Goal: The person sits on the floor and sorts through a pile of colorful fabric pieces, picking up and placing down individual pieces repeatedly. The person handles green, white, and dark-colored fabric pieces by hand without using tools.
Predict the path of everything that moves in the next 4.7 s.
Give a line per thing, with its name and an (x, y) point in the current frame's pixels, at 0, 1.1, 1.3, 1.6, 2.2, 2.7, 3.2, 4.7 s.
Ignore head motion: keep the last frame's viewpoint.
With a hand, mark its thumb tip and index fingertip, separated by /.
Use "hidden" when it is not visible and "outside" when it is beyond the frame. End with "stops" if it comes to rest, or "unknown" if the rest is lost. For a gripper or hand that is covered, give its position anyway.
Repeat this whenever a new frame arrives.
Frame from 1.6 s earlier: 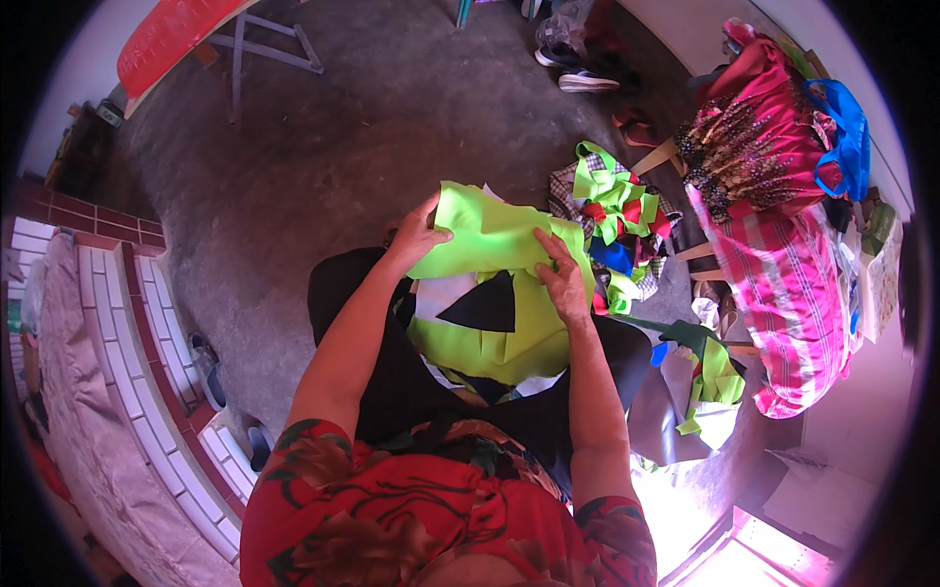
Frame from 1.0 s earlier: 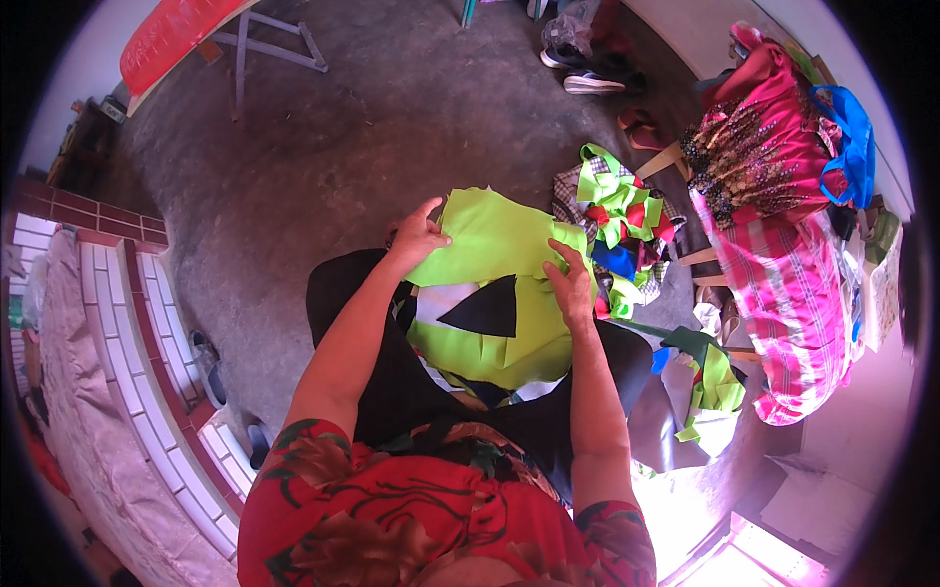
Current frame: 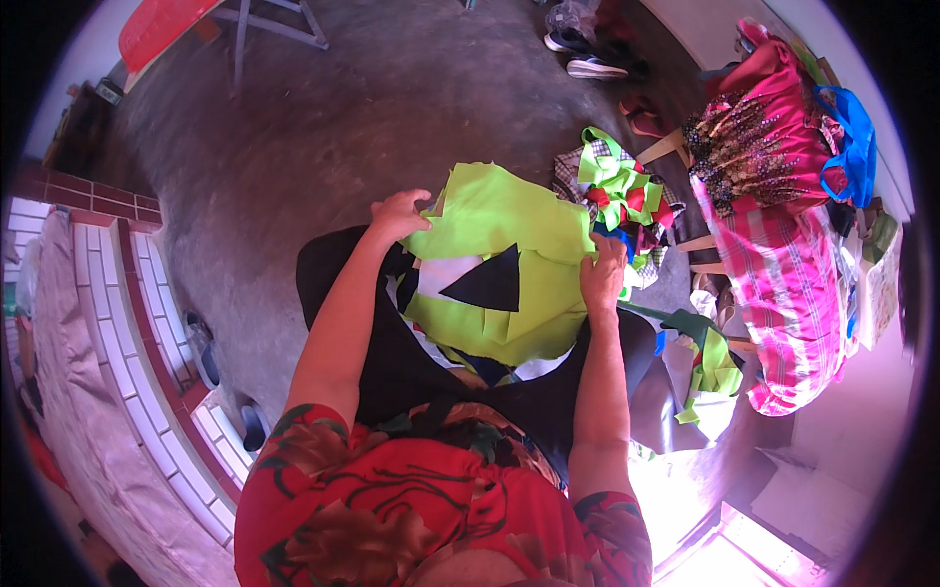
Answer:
white fabric piece: (714, 414) (714, 414) (714, 414) (714, 414) (713, 402) (768, 427) (765, 319) (563, 247)
left hand: (423, 228)/(425, 196) (504, 291)/(513, 253) (501, 290)/(512, 254) (498, 285)/(508, 251) (500, 284)/(508, 248) (503, 285)/(513, 251) (510, 292)/(514, 253) (507, 294)/(516, 259)
right hand: (589, 259)/(592, 237) (512, 275)/(537, 237) (535, 288)/(558, 247) (695, 361)/(718, 338) (727, 415)/(733, 411) (793, 440)/(794, 441) (805, 310)/(804, 289) (578, 285)/(621, 271)

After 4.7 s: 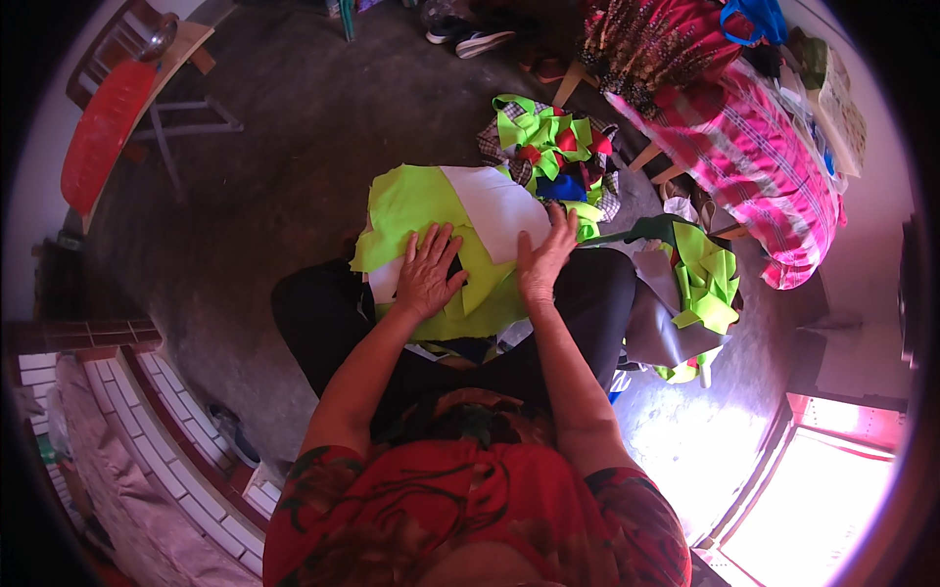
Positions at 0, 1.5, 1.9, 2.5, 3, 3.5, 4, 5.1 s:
pointed lime green fabric piece: hidden (710, 271) (707, 272) (759, 262) (454, 249) (430, 275) (419, 288) (431, 308)
left hand: (465, 274)/(460, 238) (456, 269)/(453, 235) (454, 269)/(451, 235) (461, 269)/(456, 233) (349, 250)/(381, 253) (400, 273)/(394, 258) (387, 285)/(377, 262) (408, 283)/(405, 258)
right hand: (526, 239)/(559, 208) (720, 285)/(734, 265) (719, 279)/(725, 272) (780, 253)/(777, 242) (500, 212)/(482, 203) (460, 277)/(458, 269) (451, 289)/(453, 282) (582, 274)/(585, 252)

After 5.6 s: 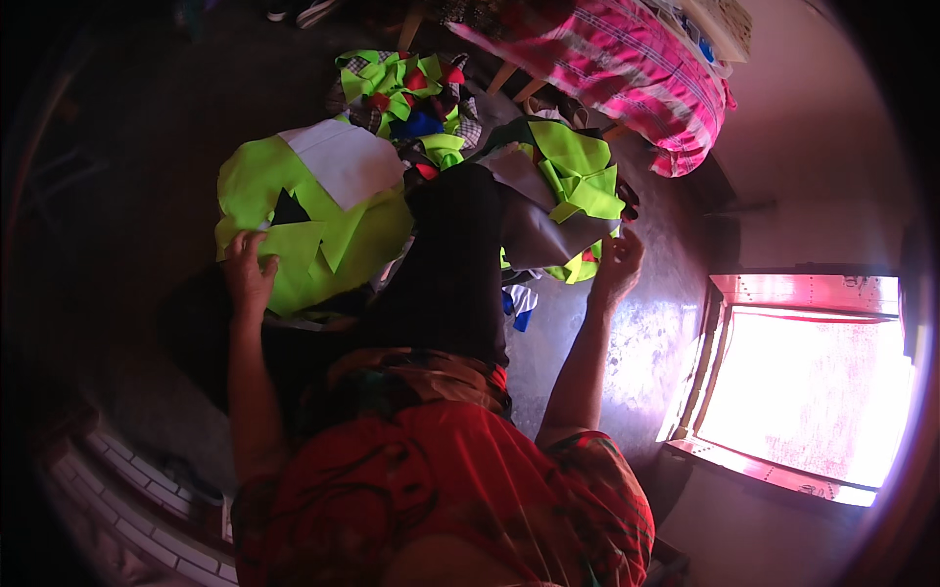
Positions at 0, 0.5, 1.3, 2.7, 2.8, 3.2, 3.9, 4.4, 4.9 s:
gray fabric piece: (555, 235) (552, 233) (553, 185) (320, 215) (317, 217) (304, 241) (274, 205) stops
left hand: (272, 260)/(262, 235) (272, 259)/(262, 234) (282, 256)/(268, 231) (274, 249)/(266, 249) (272, 251)/(264, 252) (253, 271)/(249, 271) (281, 255)/(266, 228) (294, 255)/(283, 218) (293, 255)/(282, 221)
right hand: (605, 236)/(623, 231) (576, 241)/(579, 249) (573, 161)/(581, 146) (357, 230)/(370, 202) (355, 232)/(368, 202) (350, 261)/(360, 237) (341, 297)/(313, 261) (329, 290)/(306, 257) (543, 209)/(561, 187)

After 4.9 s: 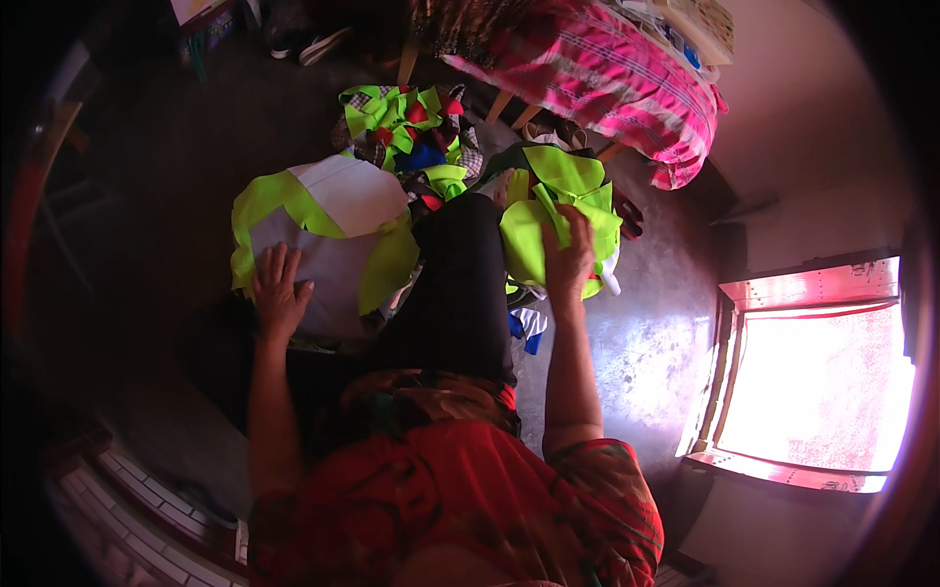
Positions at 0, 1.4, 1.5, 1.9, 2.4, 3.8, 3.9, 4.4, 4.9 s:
rounded lime green fabric piece: (532, 242) (350, 264) (360, 272) (359, 273) (354, 266) stops
scalloped lime green fabric piece: (599, 227) (599, 227) (599, 227) (599, 227) (599, 227) (594, 211) (595, 209) (622, 200) (398, 239)
left hand: (307, 284)/(296, 251) (313, 282)/(302, 252) (317, 283)/(305, 251) (320, 282)/(303, 251) (323, 289)/(301, 250) (318, 289)/(297, 251) (318, 289)/(298, 250) (315, 291)/(295, 250) (356, 285)/(334, 254)
right hand: (542, 230)/(558, 207) (396, 221)/(400, 213) (399, 231)/(404, 222) (401, 240)/(408, 221) (381, 249)/(379, 217) (583, 230)/(595, 219) (591, 225)/(598, 221) (639, 208)/(639, 197) (414, 235)/(412, 231)

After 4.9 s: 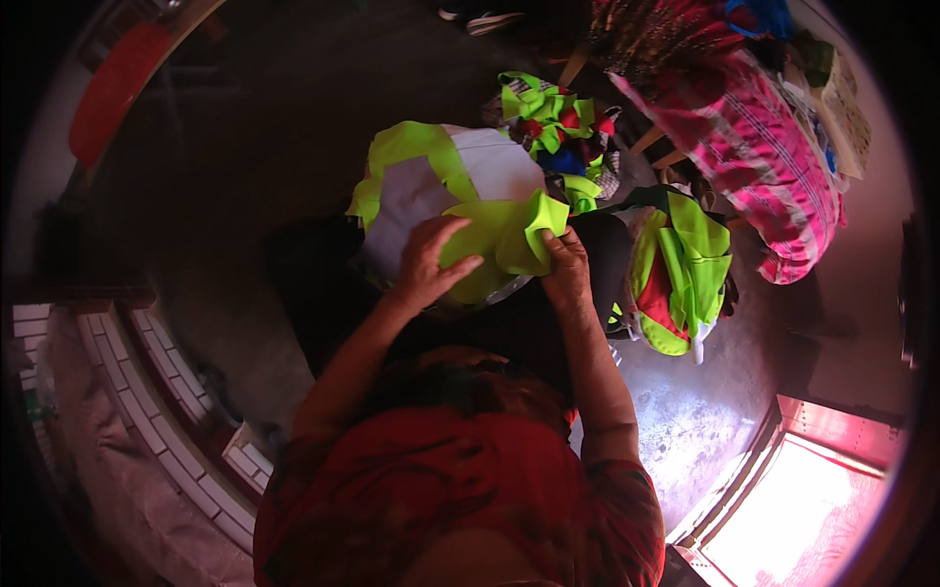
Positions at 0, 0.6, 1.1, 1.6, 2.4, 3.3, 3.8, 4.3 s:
scalloped lime green fabric piece: (530, 230) (479, 248) (473, 251) (468, 211) (441, 172) (432, 173) (415, 157) (415, 157)
left hand: (475, 258)/(466, 220) (474, 254)/(471, 245) (433, 223)/(438, 227) (455, 166)/(455, 163) (439, 163)/(436, 136) (415, 165)/(392, 142) (464, 199)/(455, 161) (458, 203)/(456, 165)
right hand: (547, 232)/(546, 227) (487, 262)/(489, 253) (509, 243)/(509, 235) (511, 243)/(518, 223) (506, 243)/(507, 234) (504, 248)/(501, 248) (505, 248)/(500, 247) (497, 250)/(492, 248)

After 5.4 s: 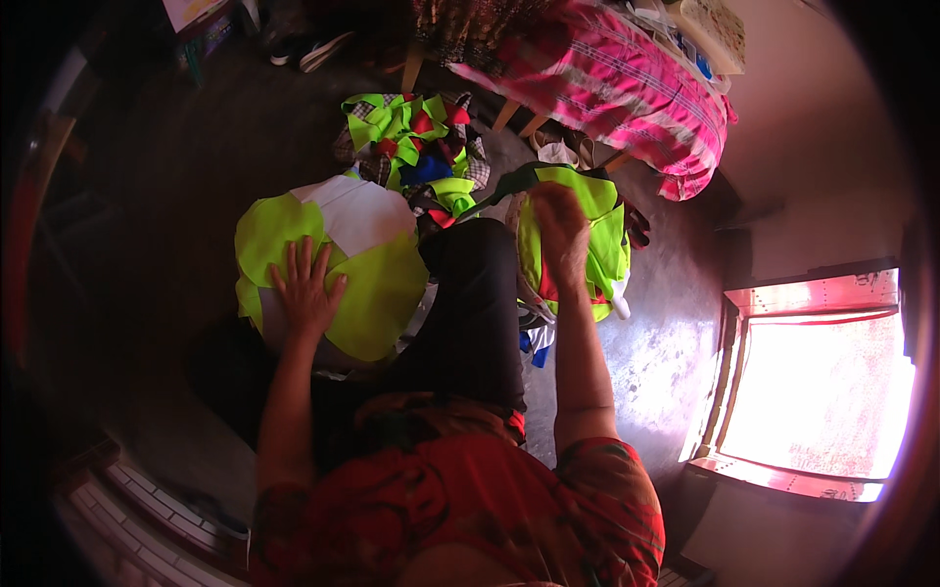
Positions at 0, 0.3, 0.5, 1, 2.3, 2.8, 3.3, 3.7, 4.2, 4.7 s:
curved lime green fabric piece: (587, 192) (587, 192) (581, 190) (628, 207) (303, 325) (290, 325) (282, 325) stops
left hand: (342, 278)/(325, 247) (343, 278)/(327, 247) (344, 277)/(327, 246) (345, 277)/(327, 247) (293, 311)/(282, 288) (276, 312)/(263, 294) (277, 306)/(260, 285) (316, 296)/(304, 268) stops
right hand: (535, 202)/(537, 190) (562, 221)/(571, 195) (574, 209)/(581, 204) (660, 210)/(652, 195) (335, 317)/(330, 302) (334, 323)/(330, 305) (333, 321)/(325, 304) (332, 323)/(329, 314) (452, 238)/(453, 225) (612, 244)/(617, 238)

